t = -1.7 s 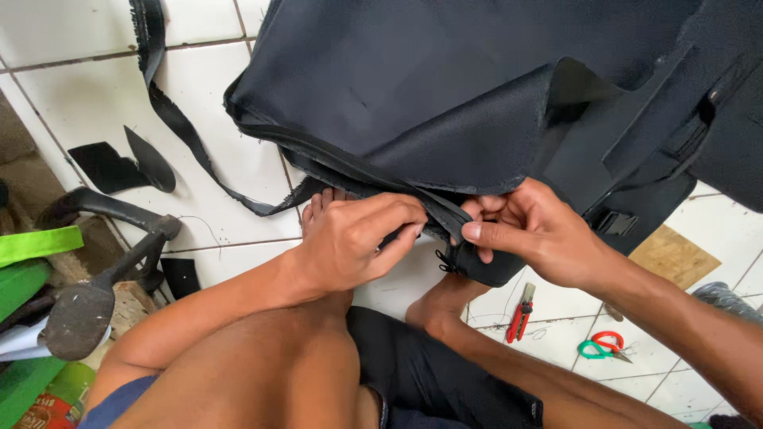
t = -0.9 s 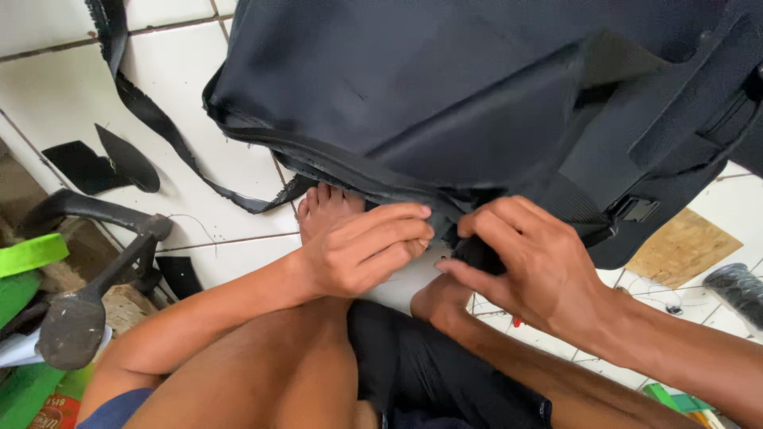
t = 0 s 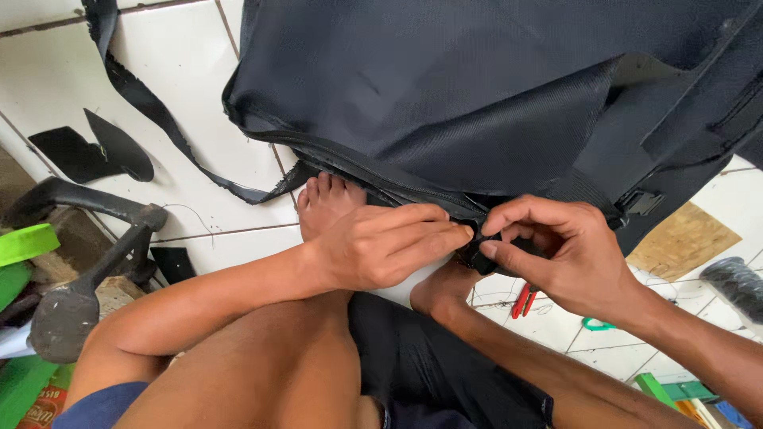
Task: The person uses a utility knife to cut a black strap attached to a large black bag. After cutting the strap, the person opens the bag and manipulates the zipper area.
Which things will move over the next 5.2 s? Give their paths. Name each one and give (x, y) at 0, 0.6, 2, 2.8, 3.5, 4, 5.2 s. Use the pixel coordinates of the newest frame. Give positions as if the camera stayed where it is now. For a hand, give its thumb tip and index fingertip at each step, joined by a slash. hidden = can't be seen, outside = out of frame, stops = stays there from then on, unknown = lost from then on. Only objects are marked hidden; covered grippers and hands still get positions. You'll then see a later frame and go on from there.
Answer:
large black bag: (501, 93) (500, 98) (509, 89) (521, 89) (516, 88) (509, 98) (504, 102)
left hand: (442, 241)/(466, 232) (453, 236)/(482, 222) (373, 217)/(369, 202) (449, 227)/(487, 226) (467, 236)/(514, 244) (466, 248)/(490, 238) (477, 264)/(485, 246)
right hand: (485, 250)/(486, 238) (494, 253)/(490, 234) (532, 271)/(544, 299) (539, 268)/(552, 284) (530, 267)/(540, 273) (538, 267)/(548, 282) (511, 279)/(525, 265)

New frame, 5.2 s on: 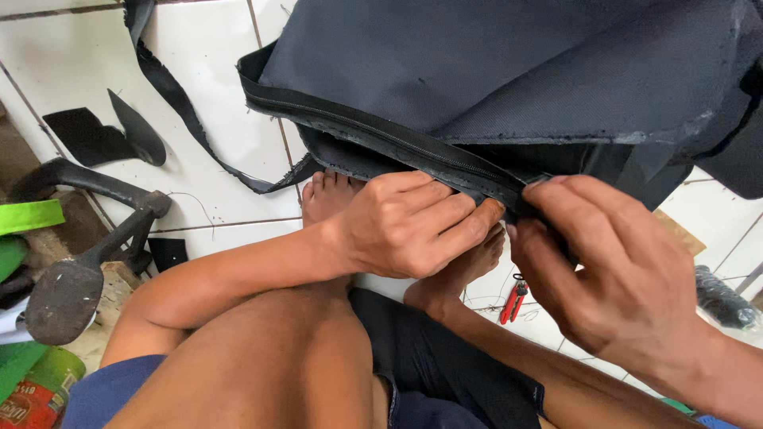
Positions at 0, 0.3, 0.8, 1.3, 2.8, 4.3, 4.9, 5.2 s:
large black bag: (513, 77) (508, 70) (509, 69) (511, 69) (499, 59) (506, 56) stops
left hand: (489, 218)/(494, 207) (465, 202)/(467, 175) (437, 189)/(439, 176) (432, 174)/(434, 178) (412, 172)/(397, 147) (393, 147)/(394, 153) (402, 134)/(393, 160) (402, 126)/(387, 160)
right hand: (518, 233)/(529, 223) (556, 222)/(546, 227) (557, 238)/(545, 231) (560, 239)/(549, 230) (545, 196)/(536, 224) (567, 207)/(575, 225) (542, 165)/(545, 197) (539, 172)/(527, 201)

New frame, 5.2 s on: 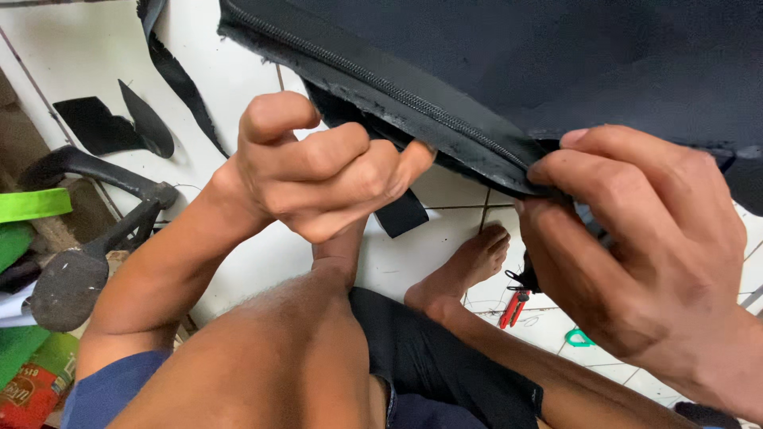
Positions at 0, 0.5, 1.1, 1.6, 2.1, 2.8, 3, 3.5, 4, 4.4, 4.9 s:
large black bag: (519, 62) (567, 57) (565, 52) (545, 45) (565, 57) (552, 79) (549, 80) (548, 78) (546, 74) (571, 76) (567, 75)
left hand: (411, 133)/(395, 166) (470, 126)/(425, 168) (419, 140)/(413, 115) (337, 77)/(405, 80) (368, 108)/(356, 106) (421, 193)/(431, 178) (426, 192)/(407, 203) (444, 167)/(412, 208) (459, 184)/(424, 170) (446, 174)/(398, 193) (434, 193)/(408, 202)
right hand: (551, 186)/(536, 214) (506, 160)/(544, 192) (508, 167)/(541, 196) (502, 171)/(536, 194) (537, 167)/(560, 207) (569, 193)/(573, 215) (566, 192)/(570, 211) (506, 233)/(560, 225) (565, 188)/(567, 209) (545, 201)/(557, 211) (556, 205)/(574, 228)

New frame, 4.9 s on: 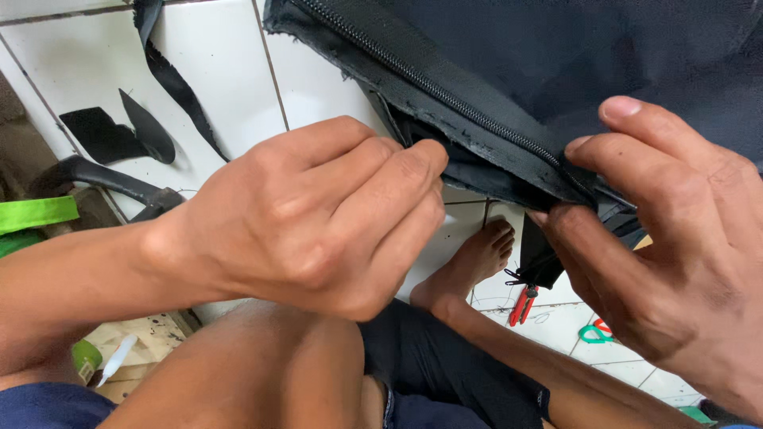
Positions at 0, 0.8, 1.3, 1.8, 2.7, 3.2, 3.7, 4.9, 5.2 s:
large black bag: (548, 62) (527, 72) (533, 63) (539, 63) (559, 49) (579, 54) (699, 24) outside outside
left hand: (411, 185)/(393, 197) (420, 164)/(360, 216) (410, 111)/(389, 171) (443, 130)/(405, 171) (433, 103)/(403, 163) (413, 109)/(404, 174) (457, 139)/(539, 166) (322, 114)/(291, 114) (286, 44)/outside
right hand: (548, 197)/(569, 221) (547, 192)/(554, 205) (541, 188)/(552, 197) (539, 193)/(551, 202) (537, 193)/(559, 212) (539, 190)/(562, 220) (521, 184)/(527, 170) (394, 128)/(434, 154) (399, 138)/(440, 152)

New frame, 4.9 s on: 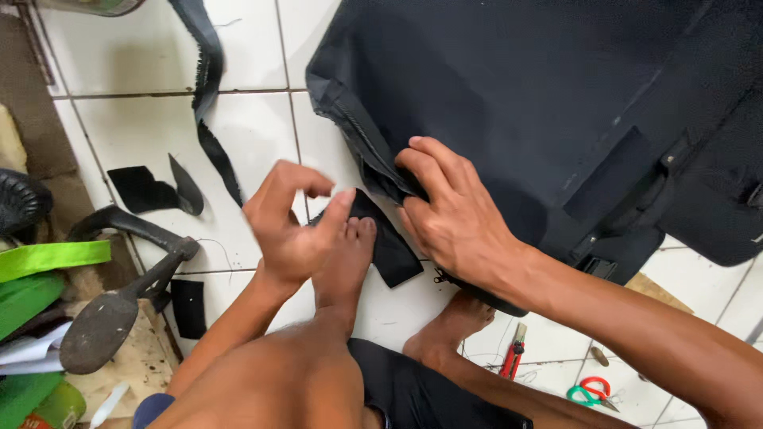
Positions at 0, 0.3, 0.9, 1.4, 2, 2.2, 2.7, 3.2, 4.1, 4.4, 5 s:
large black bag: (560, 113) (550, 121) (503, 132) (490, 131) (480, 134) (480, 135) stops
left hand: (350, 185)/(327, 184) (340, 144)/(309, 60) (266, 162)/(272, 166) (279, 168)/(264, 138) (271, 170)/(228, 127) (277, 172)/(229, 129) (279, 177)/(278, 168) (276, 178)/(282, 190) (274, 177)/(258, 191) (269, 176)/(267, 178) (274, 176)/(283, 172)
right hand: (402, 197)/(432, 218) (405, 205)/(437, 216) (325, 188)/(330, 176) (328, 189)/(334, 176) (312, 199)/(300, 175) (307, 174)/(302, 156) (295, 168)/(304, 157) (290, 163)/(307, 152) (289, 162)/(306, 148) (294, 151)/(302, 148) (274, 163)/(272, 164)

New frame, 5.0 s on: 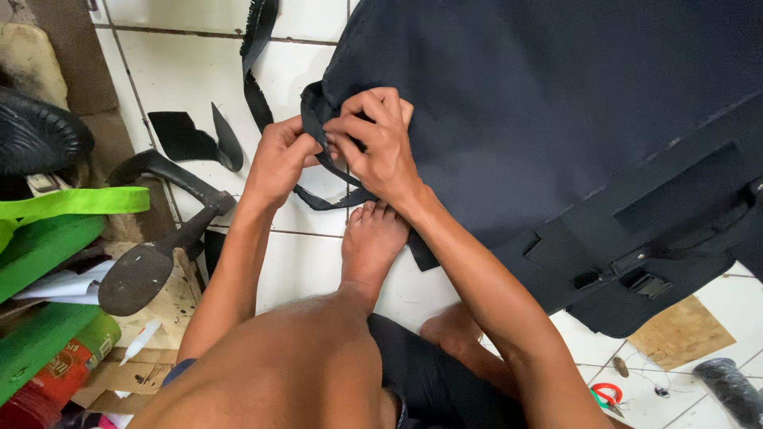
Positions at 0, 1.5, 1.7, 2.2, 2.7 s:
left hand: (323, 142)/(333, 139) (323, 133)/(313, 147) (319, 135)/(321, 138) (317, 133)/(319, 135) (315, 135)/(315, 140)
right hand: (327, 130)/(326, 132) (333, 126)/(347, 120) (339, 124)/(344, 125) (336, 119)/(337, 124) (332, 124)/(333, 129)

